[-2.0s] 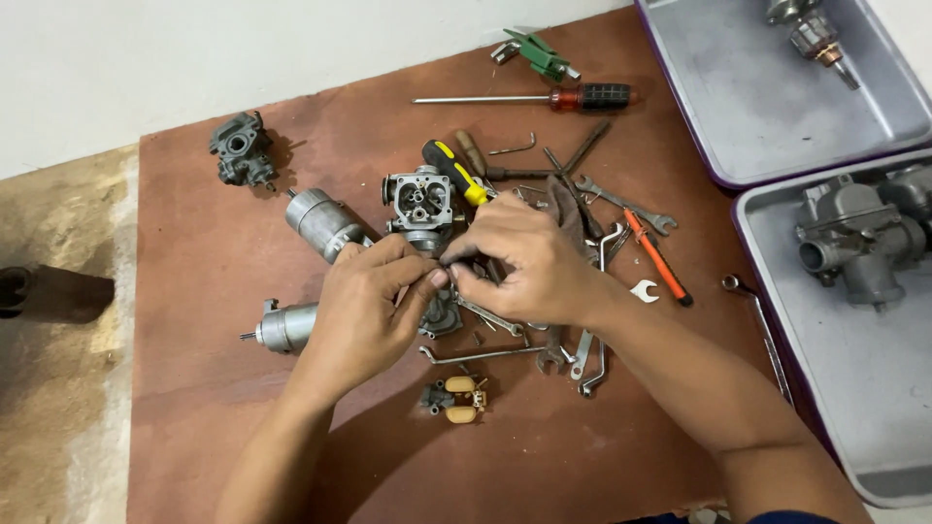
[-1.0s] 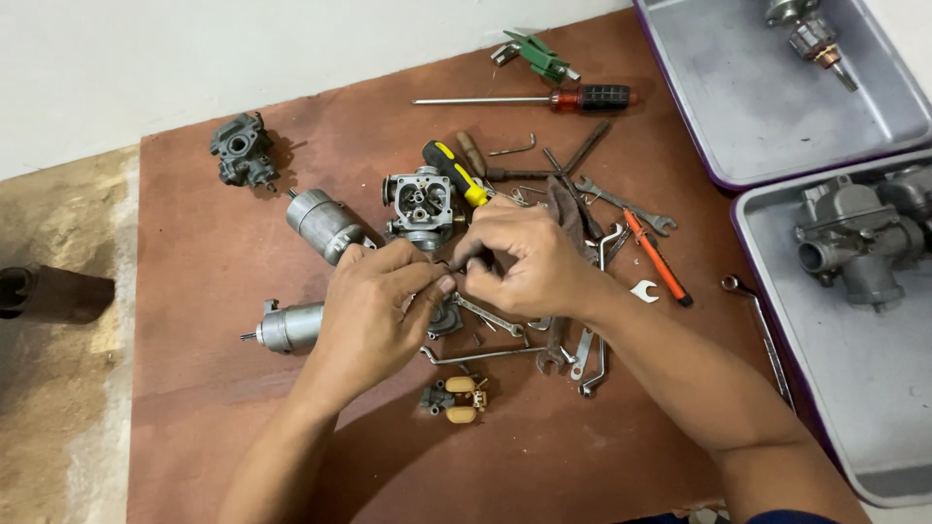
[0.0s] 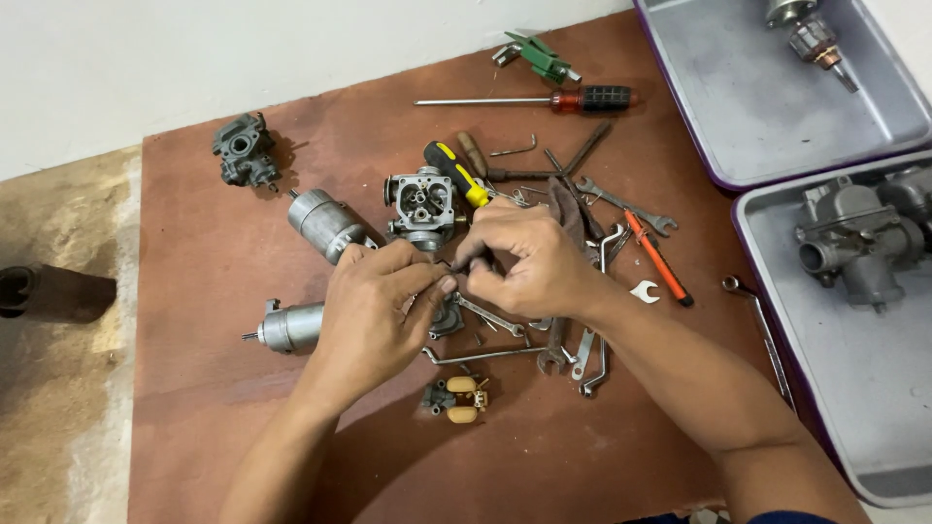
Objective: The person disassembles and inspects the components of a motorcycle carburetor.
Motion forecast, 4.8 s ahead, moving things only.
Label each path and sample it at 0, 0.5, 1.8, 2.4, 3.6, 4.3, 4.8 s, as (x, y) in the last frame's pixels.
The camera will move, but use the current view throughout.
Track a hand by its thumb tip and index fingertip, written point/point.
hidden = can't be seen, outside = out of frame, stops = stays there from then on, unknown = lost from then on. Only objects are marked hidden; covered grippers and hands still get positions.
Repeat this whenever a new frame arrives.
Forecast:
thin black rubber gasket ring: (453, 271) (457, 270) (451, 272) (452, 267) (462, 238) (474, 277) (474, 283)
left hand: (447, 285)/(443, 279) (442, 280)/(437, 276) (436, 279)/(428, 279) (445, 285)/(438, 286) (448, 272)/(438, 261) (470, 294)/(468, 290) (452, 275)/(445, 304)
right hand: (472, 265)/(468, 270) (487, 269)/(460, 240) (468, 264)/(458, 252) (463, 274)/(471, 261) (484, 230)/(468, 209) (481, 253)/(462, 245) (479, 255)/(450, 231)

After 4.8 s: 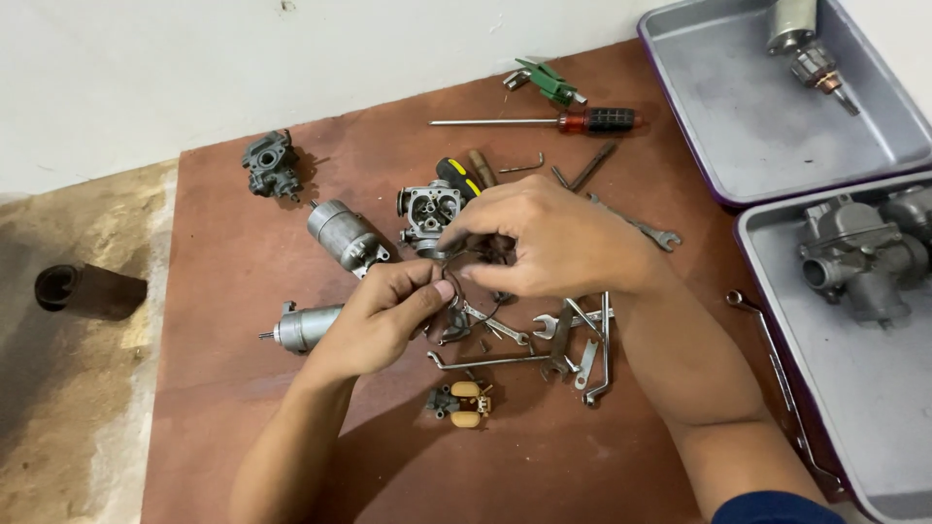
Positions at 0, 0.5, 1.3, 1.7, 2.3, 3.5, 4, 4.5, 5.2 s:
thin black rubber gasket ring: (469, 294) (465, 290) (460, 269) (457, 283) (446, 278) (445, 283) (429, 262) (459, 279) (456, 271)
left hand: (449, 287)/(441, 314) (455, 285)/(444, 309) (445, 284)/(437, 306) (446, 285)/(440, 305) (434, 285)/(431, 303) (413, 274)/(418, 296) (415, 266)/(433, 266) (440, 283)/(439, 295) (443, 282)/(443, 293)
right hand: (472, 267)/(445, 244) (448, 286)/(448, 263) (486, 250)/(484, 236) (458, 274)/(465, 257) (452, 267)/(453, 255) (487, 205)/(502, 195) (457, 246)/(452, 229) (458, 263)/(450, 246) (466, 251)/(465, 242)

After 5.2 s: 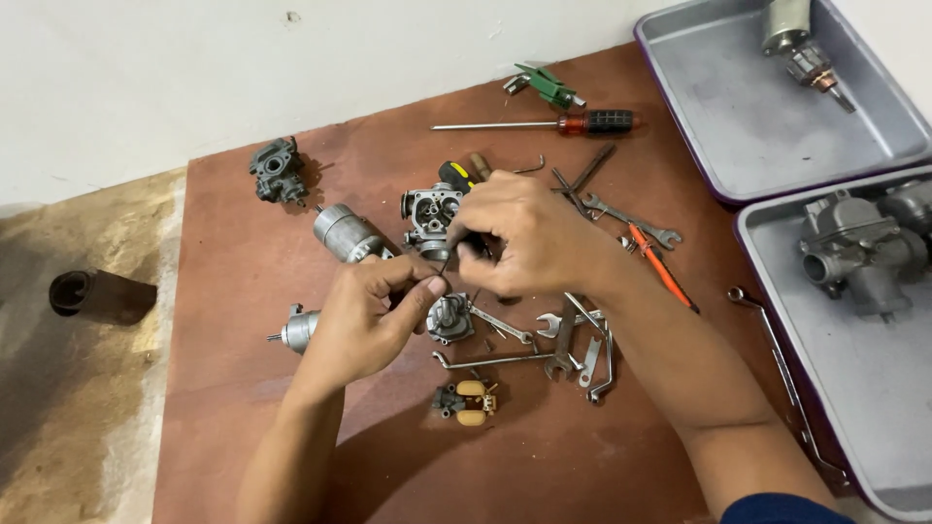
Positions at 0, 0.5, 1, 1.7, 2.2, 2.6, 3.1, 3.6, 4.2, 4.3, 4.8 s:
left hand: (441, 285)/(442, 295) (426, 280)/(431, 291) (426, 278)/(431, 291) (441, 285)/(438, 299) (438, 282)/(439, 292) (440, 286)/(446, 289) (440, 286)/(445, 292) (442, 287)/(446, 292) (429, 280)/(433, 289) (425, 278)/(429, 287) (421, 274)/(425, 285)
right hand: (463, 254)/(462, 245) (487, 240)/(461, 221) (477, 258)/(456, 232) (460, 264)/(455, 261) (454, 272)/(452, 266) (462, 266)/(453, 263) (471, 262)/(457, 263) (478, 265)/(461, 266) (493, 249)/(455, 241) (483, 254)/(454, 240) (452, 259)/(448, 235)

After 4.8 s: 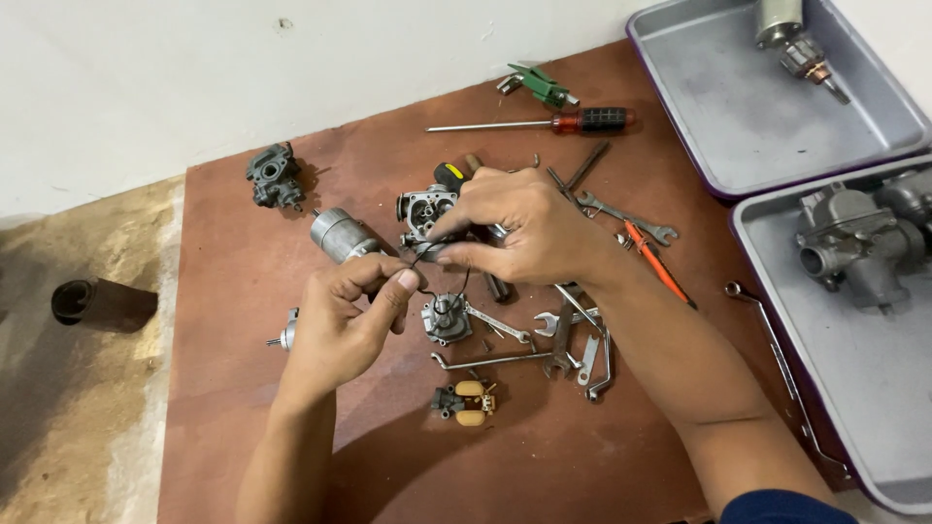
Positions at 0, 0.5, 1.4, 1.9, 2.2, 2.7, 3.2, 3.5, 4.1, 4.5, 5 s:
left hand: (414, 277)/(419, 289) (417, 279)/(420, 291) (406, 265)/(422, 235) (414, 264)/(423, 292) (409, 265)/(416, 295) (424, 271)/(425, 290) (428, 273)/(426, 276) (429, 274)/(425, 275) (429, 270)/(426, 278) (428, 270)/(428, 278) (441, 280)/(431, 259)
right hand: (444, 262)/(439, 238) (440, 262)/(443, 249) (451, 238)/(431, 230) (439, 251)/(420, 223) (434, 259)/(412, 239) (441, 259)/(432, 247) (444, 261)/(436, 249) (440, 261)/(436, 248) (457, 256)/(431, 248) (472, 232)/(437, 219) (454, 246)/(446, 236)

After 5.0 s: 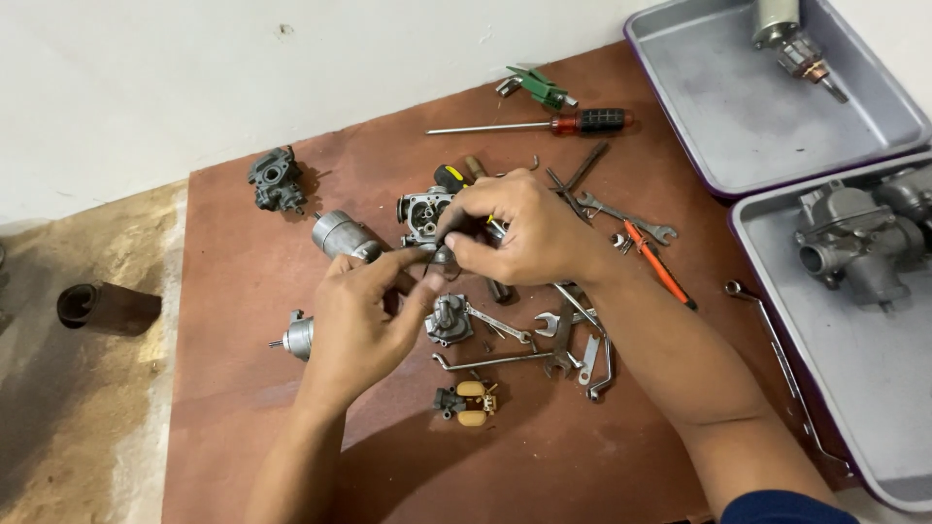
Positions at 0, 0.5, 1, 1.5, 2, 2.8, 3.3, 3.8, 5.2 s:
thin black rubber gasket ring: (435, 263) (441, 274) (446, 278) (442, 268) (443, 271) (443, 279) (434, 285) (433, 277) (470, 211)
left hand: (439, 280)/(429, 259) (431, 274)/(428, 273) (430, 276)/(426, 270) (424, 266)/(430, 267) (422, 260)/(428, 276) (414, 262)/(408, 299) (415, 264)/(405, 298) (424, 270)/(417, 300) (464, 221)/(457, 209)
right hand: (452, 245)/(444, 236) (443, 263)/(428, 246) (439, 279)/(461, 260) (471, 247)/(445, 230) (450, 257)/(443, 245) (449, 243)/(449, 239) (441, 263)/(439, 255) (443, 264)/(439, 253) (484, 205)/(478, 197)

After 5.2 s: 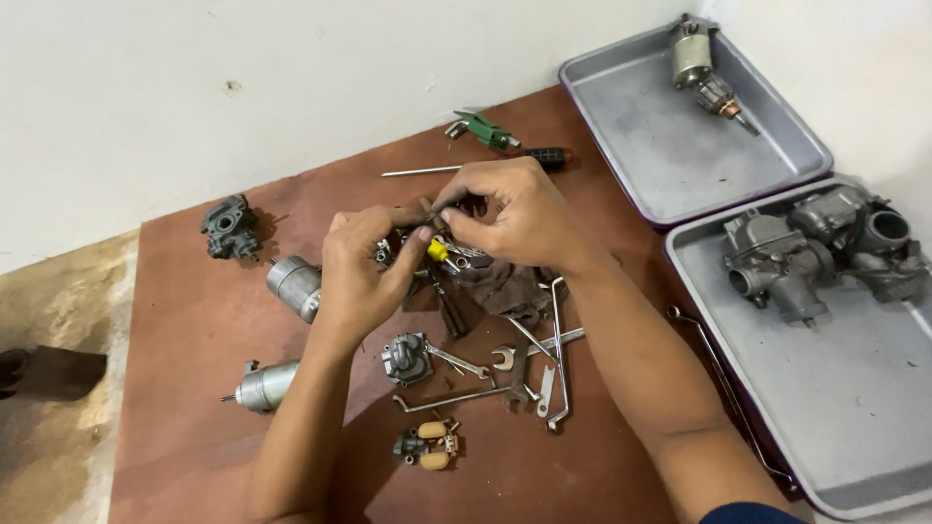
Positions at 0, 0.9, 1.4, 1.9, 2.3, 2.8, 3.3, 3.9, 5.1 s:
thin black rubber gasket ring: (434, 221) (428, 228) (416, 210) (421, 216) (421, 215) (417, 217) (410, 212) (408, 219) (399, 218)
left hand: (428, 232)/(421, 220) (426, 245)/(421, 232) (425, 244)/(416, 235) (428, 252)/(422, 243) (424, 257)/(416, 246) (426, 253)/(414, 248) (425, 254)/(414, 250) (424, 255)/(410, 251) (420, 261)/(409, 257)
right hand: (446, 215)/(440, 207) (445, 224)/(437, 212) (432, 240)/(423, 218) (437, 236)/(430, 225) (438, 237)/(431, 229) (447, 232)/(423, 220) (433, 244)/(428, 234) (440, 239)/(429, 228) (436, 242)/(431, 226)

